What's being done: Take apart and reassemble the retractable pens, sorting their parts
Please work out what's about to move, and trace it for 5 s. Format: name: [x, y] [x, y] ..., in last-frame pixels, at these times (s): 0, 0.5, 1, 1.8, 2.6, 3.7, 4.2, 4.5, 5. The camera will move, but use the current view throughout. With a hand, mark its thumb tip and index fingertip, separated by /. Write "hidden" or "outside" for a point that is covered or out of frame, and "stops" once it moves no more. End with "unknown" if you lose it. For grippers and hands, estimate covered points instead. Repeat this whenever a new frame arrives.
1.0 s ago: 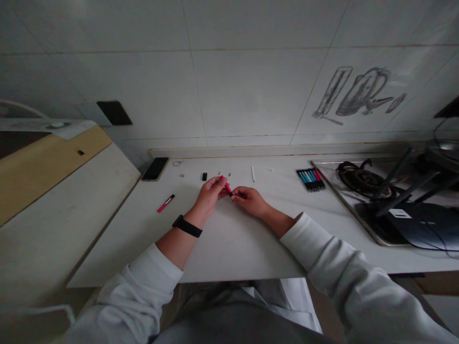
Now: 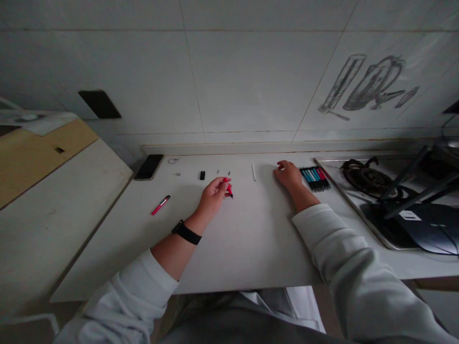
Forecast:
red pen barrel with black clicker: [229, 188] [228, 188] [231, 191] [235, 191] [243, 199] [245, 208] stops
black pen grip section: [204, 175] [204, 175] [204, 175] [204, 175] [204, 175] [204, 175] [204, 175] [209, 176] [215, 176]
small silver pen tip cone: [176, 175] [176, 175] [176, 175] [176, 175] [176, 175] hidden hidden hidden [195, 169]
small translucent pen click part: [269, 168] [268, 168] [240, 186] hidden hidden hidden hidden hidden hidden
left hand: [229, 182]/[230, 181] [229, 182]/[230, 180] [236, 191]/[238, 189] [238, 194]/[238, 192] [214, 173]/[216, 167] [182, 178]/[183, 175] [182, 169]/[183, 169] [162, 157]/[163, 158] [193, 163]/[193, 166]
right hand: [277, 170]/[277, 164] [269, 167]/[268, 165] [242, 186]/[242, 187] [239, 191]/[239, 190] [240, 200]/[237, 199] [222, 185]/[222, 183] [213, 177]/[210, 177] [213, 175]/[210, 176] [220, 178]/[217, 176]

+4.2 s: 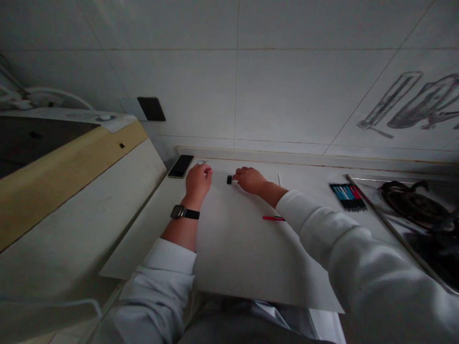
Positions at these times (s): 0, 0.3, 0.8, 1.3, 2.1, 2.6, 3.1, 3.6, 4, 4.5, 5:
black pen grip section: [231, 180] [236, 182] [247, 183] [268, 193] [265, 196] [264, 195] [263, 196] [263, 196] [262, 198] [257, 198] [250, 191]
small silver pen tip cone: hidden hidden [226, 173] [257, 194] [256, 195] [256, 195] [255, 195] [254, 195] [255, 197] hidden hidden
left hand: [211, 172]/[212, 172] [197, 159]/[197, 160] [225, 167]/[223, 170] [257, 197]/[254, 194] [257, 199]/[254, 196] [256, 197]/[253, 195] [255, 197]/[252, 196] [255, 197]/[252, 196] [254, 198]/[254, 198] [251, 199]/[252, 200] [245, 195]/[246, 195]
right hand: [238, 182]/[234, 182] [238, 180]/[234, 181] [248, 185]/[245, 182] [269, 193]/[268, 194] [266, 199]/[264, 197] [266, 199]/[264, 198] [265, 201]/[264, 195] [265, 199]/[264, 199] [265, 199]/[263, 202] [266, 196]/[263, 194] [260, 181]/[254, 178]

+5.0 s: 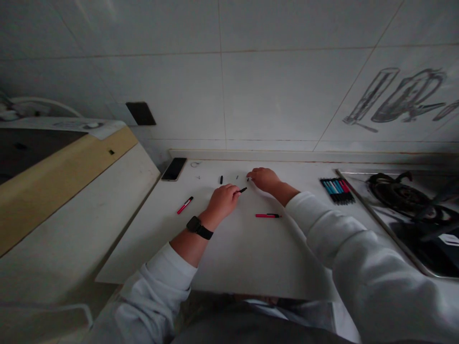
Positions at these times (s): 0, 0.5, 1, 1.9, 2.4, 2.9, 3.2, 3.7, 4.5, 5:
black pen grip section: [242, 190] [243, 191] [249, 196] [250, 193] [248, 190] [248, 192] [249, 192] [250, 194] [248, 199] [249, 191]
small metal pen spring: [247, 179] [253, 186] [259, 195] hidden hidden hidden hidden hidden hidden hidden
thin white ink refill: [274, 178] [274, 178] [274, 178] [274, 178] [273, 180] [273, 187] [272, 192] [264, 192] [258, 199] [261, 188]
left hand: [239, 194]/[240, 194] [239, 194]/[240, 194] [245, 200]/[246, 199] [247, 197]/[249, 196] [246, 196]/[247, 195] [246, 197]/[247, 196] [246, 198]/[247, 196] [245, 198]/[247, 196] [249, 203]/[251, 200] [245, 195]/[247, 194]
right hand: [253, 179]/[248, 177] [255, 186]/[254, 184] [263, 196]/[259, 196] [268, 187]/[264, 187] [279, 188]/[273, 186] [272, 197]/[271, 198] [274, 196]/[273, 197] [269, 193]/[266, 195] [263, 198]/[257, 196] [282, 180]/[269, 182]

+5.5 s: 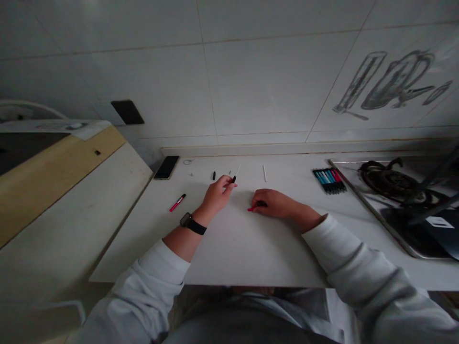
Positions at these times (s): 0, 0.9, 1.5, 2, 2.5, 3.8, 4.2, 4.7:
red pen barrel with black clicker: [257, 205] [263, 182] [257, 191] stops
black pen grip section: [234, 180] [239, 185] [245, 190] stops
thin white ink refill: [238, 172] [248, 183] hidden hidden hidden hidden hidden hidden
left hand: [233, 185]/[234, 184] [235, 189]/[237, 186] [241, 192]/[242, 191] [240, 192]/[241, 194] [240, 192]/[239, 188] [239, 190]/[239, 192] stops
right hand: [254, 209]/[253, 209] [261, 183]/[259, 184] [256, 191]/[253, 191] stops

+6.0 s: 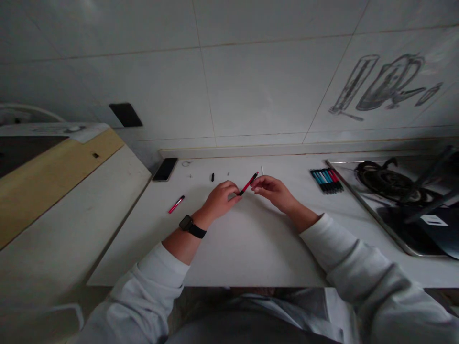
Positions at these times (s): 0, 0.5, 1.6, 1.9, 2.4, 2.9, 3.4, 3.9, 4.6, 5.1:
red pen barrel with black clicker: [250, 183] [254, 188] [276, 173] [278, 173] [328, 156] [315, 170] [311, 173] [312, 177] [312, 177] hidden
black pen grip section: [240, 193] [245, 198] [270, 188] [273, 186] [315, 168] hidden hidden hidden hidden hidden
small silver pen tip cone: hidden [240, 202] [267, 196] [269, 194] [308, 174] hidden hidden hidden hidden hidden
right hand: [254, 191]/[254, 186] [254, 186]/[260, 177] [275, 168]/[281, 163] [278, 166]/[284, 162] [330, 149]/[338, 145] [308, 171]/[311, 167] [307, 174]/[308, 171] [312, 174]/[311, 171] [313, 177]/[310, 174] [305, 170]/[303, 167]

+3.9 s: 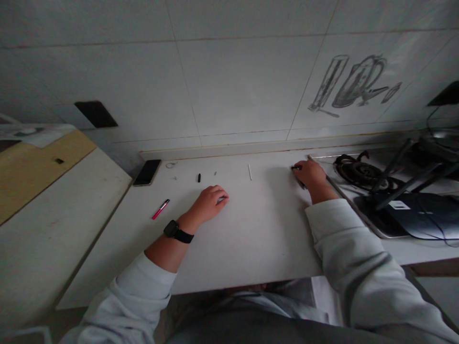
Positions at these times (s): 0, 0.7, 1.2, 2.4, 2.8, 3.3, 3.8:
red pen barrel with black clicker: [161, 209] [161, 209] [161, 209] [158, 210] [203, 194] [228, 200] [231, 200]
left hand: [227, 199]/[228, 200] [227, 200]/[228, 200] [227, 200]/[229, 199] [167, 209]/[157, 208] [204, 197]/[205, 196] [230, 203]/[231, 202] [230, 201]/[229, 200]
right hand: [296, 170]/[295, 167] [297, 172]/[295, 169] [290, 166]/[288, 163] [238, 203]/[238, 205] [237, 202]/[236, 203] [235, 206]/[233, 205] [236, 204]/[231, 198]

